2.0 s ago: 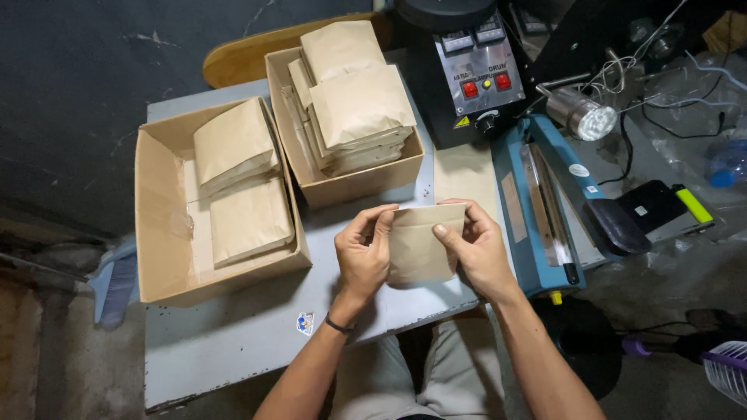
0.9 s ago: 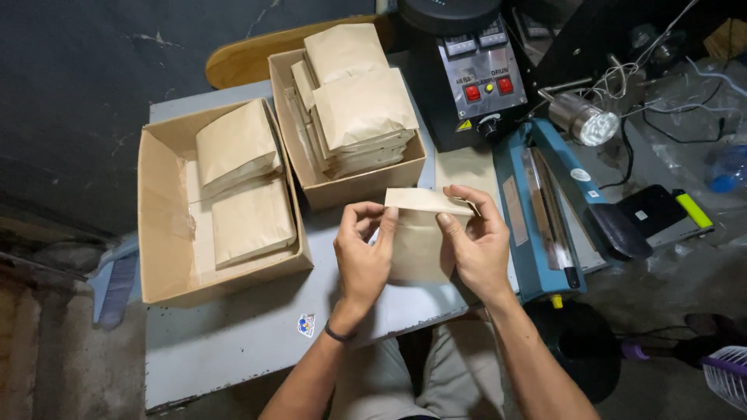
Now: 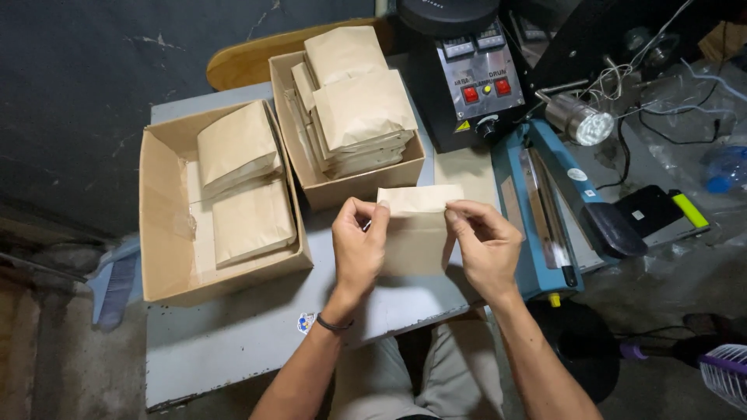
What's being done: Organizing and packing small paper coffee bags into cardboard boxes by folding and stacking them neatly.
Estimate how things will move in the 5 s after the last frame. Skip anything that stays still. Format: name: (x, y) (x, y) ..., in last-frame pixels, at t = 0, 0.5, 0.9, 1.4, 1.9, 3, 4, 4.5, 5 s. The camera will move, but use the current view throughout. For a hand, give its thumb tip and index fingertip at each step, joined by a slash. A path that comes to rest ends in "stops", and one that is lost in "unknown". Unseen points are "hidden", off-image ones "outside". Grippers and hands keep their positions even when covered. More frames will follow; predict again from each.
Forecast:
brown paper coffee bag: (417, 236) (417, 246) (415, 254) (416, 257) (416, 261) (410, 254) (415, 256) (408, 229) (403, 243)
left hand: (381, 204)/(377, 217) (391, 215)/(388, 214) (390, 225)/(391, 218) (406, 232)/(408, 212) (412, 232)/(421, 225) (393, 221)/(393, 217) (408, 228)/(398, 234) (383, 215)/(381, 220) (360, 225)/(374, 233)
right hand: (453, 213)/(456, 207) (441, 223)/(445, 205) (444, 218)/(441, 209) (444, 216)/(442, 216) (427, 227)/(427, 222) (439, 221)/(437, 224) (442, 205)/(446, 189) (437, 226)/(429, 220) (436, 219)/(427, 222)

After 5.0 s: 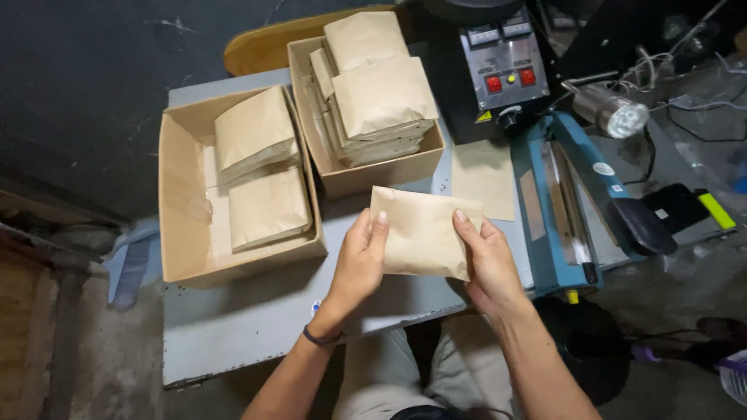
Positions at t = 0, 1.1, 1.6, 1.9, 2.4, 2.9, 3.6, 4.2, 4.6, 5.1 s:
brown paper coffee bag: (423, 233) (229, 198) (244, 207) (250, 203) (249, 198) (245, 197) (246, 208) stops
brown paper coffee bag: (384, 97) (384, 97) (384, 97) (384, 97) (384, 97) (384, 97) (384, 97) (384, 97) (384, 97) (406, 160)
open cardboard box: (365, 117) (365, 117) (365, 117) (365, 117) (365, 117) (365, 117) (369, 110) (383, 145) (384, 154) (383, 153)
left hand: (380, 214)/(392, 223) (199, 195)/(183, 156) (243, 213)/(211, 183) (243, 211)/(218, 186) (257, 234)/(267, 214) (255, 224)/(267, 208) (325, 244)/(322, 229) (325, 249)/(314, 255) (331, 246)/(309, 257) (361, 233)/(347, 194)
right hand: (456, 210)/(446, 213) (273, 170)/(283, 138) (285, 197)/(278, 179) (308, 221)/(289, 207) (309, 224)/(289, 195) (304, 215)/(296, 210) (343, 188)/(344, 170) (356, 229)/(354, 222) (353, 241)/(350, 234) (390, 199)/(384, 158)

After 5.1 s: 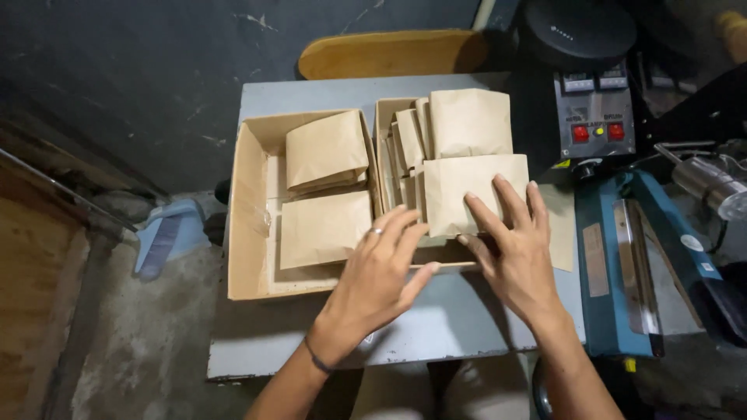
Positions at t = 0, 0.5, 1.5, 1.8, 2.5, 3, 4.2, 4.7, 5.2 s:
brown paper coffee bag: (475, 195) (471, 184) (316, 208) (323, 224) (328, 224) (319, 233) stops
brown paper coffee bag: hidden hidden (440, 241) (440, 241) (440, 241) (440, 241) (458, 230) (398, 179) (264, 140)
left hand: (434, 268)/(428, 228) (443, 232)/(427, 181) (304, 196)/(302, 176) (314, 220)/(314, 202) (324, 234)/(338, 217) (371, 180)/(361, 151) (427, 245)/(430, 230) (402, 166)/(388, 174) (283, 123)/(266, 134)
right hand: (461, 235)/(466, 195) (461, 227)/(467, 182) (349, 243)/(331, 212) (348, 253)/(332, 228) (354, 251)/(341, 223) (460, 214)/(441, 195) (482, 249)/(469, 225) (454, 199)/(456, 151) (349, 160)/(349, 126)

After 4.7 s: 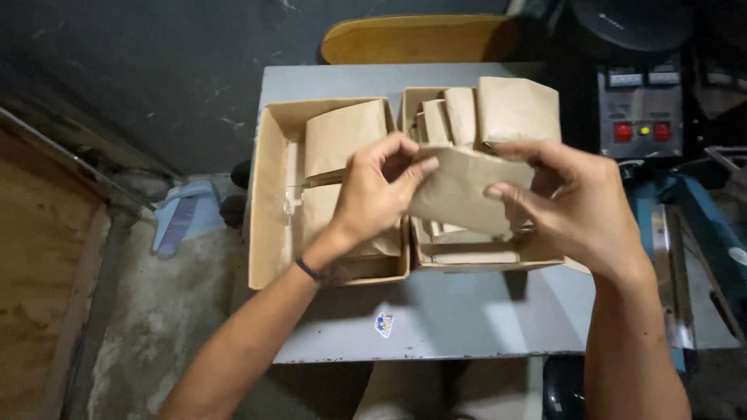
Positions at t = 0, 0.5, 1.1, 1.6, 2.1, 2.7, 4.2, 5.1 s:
brown paper coffee bag: (338, 222) (338, 222) (338, 222) (338, 222) (338, 222) (338, 222) (338, 236) (335, 239)
brown paper coffee bag: (469, 190) (321, 136) (314, 166) (317, 178) (323, 181) (323, 155) (344, 163) (341, 164)
left hand: (436, 162)/(421, 170) (312, 111)/(295, 123) (295, 185)/(305, 169) (301, 201)/(317, 195) (299, 200)/(314, 190) (299, 139)/(295, 135) (312, 185)/(324, 161) (312, 186)/(322, 161)
right hand: (490, 200)/(496, 149) (378, 153)/(381, 117) (372, 179)/(368, 161) (374, 187)/(368, 173) (376, 186)/(366, 175) (354, 147)/(362, 113) (318, 243)/(360, 212) (325, 266)/(354, 212)

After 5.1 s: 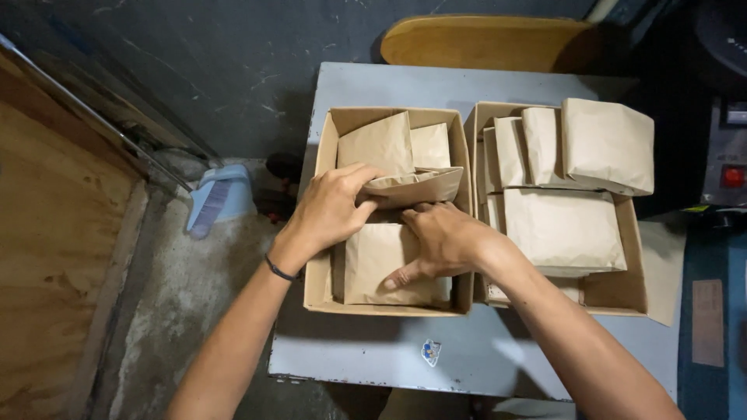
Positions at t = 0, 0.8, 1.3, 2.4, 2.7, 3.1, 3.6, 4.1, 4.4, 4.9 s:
brown paper coffee bag: (413, 189) (458, 195) (576, 269) (548, 281) (541, 285) (545, 290) stops
brown paper coffee bag: (608, 145) (608, 145) (608, 145) (608, 145) (608, 145) (608, 145) (607, 144) (597, 194) (576, 230) (581, 232)
left hand: (373, 204)/(385, 179) (399, 212)/(430, 168) (580, 270)/(527, 206) (518, 299)/(538, 273) (519, 292)/(523, 286) (582, 277)/(554, 258) (593, 142)/(567, 137) (591, 205)/(549, 146) (579, 257)/(540, 191) (589, 248)/(590, 197)
right hand: (385, 296)/(412, 233) (485, 213)/(496, 181) (647, 273)/(652, 241) (620, 315)/(620, 287) (606, 297)/(592, 287) (655, 238)/(650, 222) (646, 163)/(654, 148) (643, 216)/(659, 193) (615, 251)/(630, 230) (608, 257)/(605, 213)

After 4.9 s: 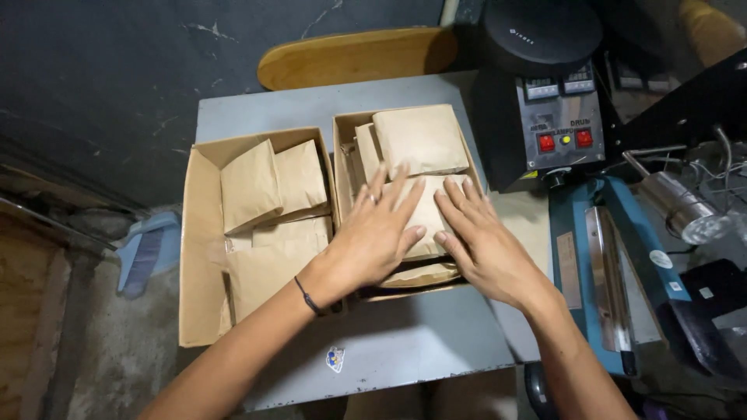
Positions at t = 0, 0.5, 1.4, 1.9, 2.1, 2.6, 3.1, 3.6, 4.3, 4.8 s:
brown paper coffee bag: (251, 187) (251, 187) (251, 187) (253, 183) (244, 182) (253, 183) (249, 170) (275, 172) (263, 173) (256, 171)
left hand: (423, 230)/(422, 184) (408, 162)/(412, 123) (326, 133)/(339, 111) (253, 192)/(242, 197) (257, 183)/(219, 172) (258, 174)/(222, 172) (228, 161)/(214, 163) (258, 165)/(238, 173) (259, 171)/(248, 183) (256, 172)/(244, 176)
right hand: (439, 234)/(435, 196) (460, 159)/(454, 128) (402, 167)/(405, 132) (295, 187)/(277, 161) (272, 196)/(259, 179) (279, 196)/(266, 181) (293, 191)/(283, 172) (303, 189)/(311, 182) (293, 187)/(305, 180) (283, 194)/(287, 183)

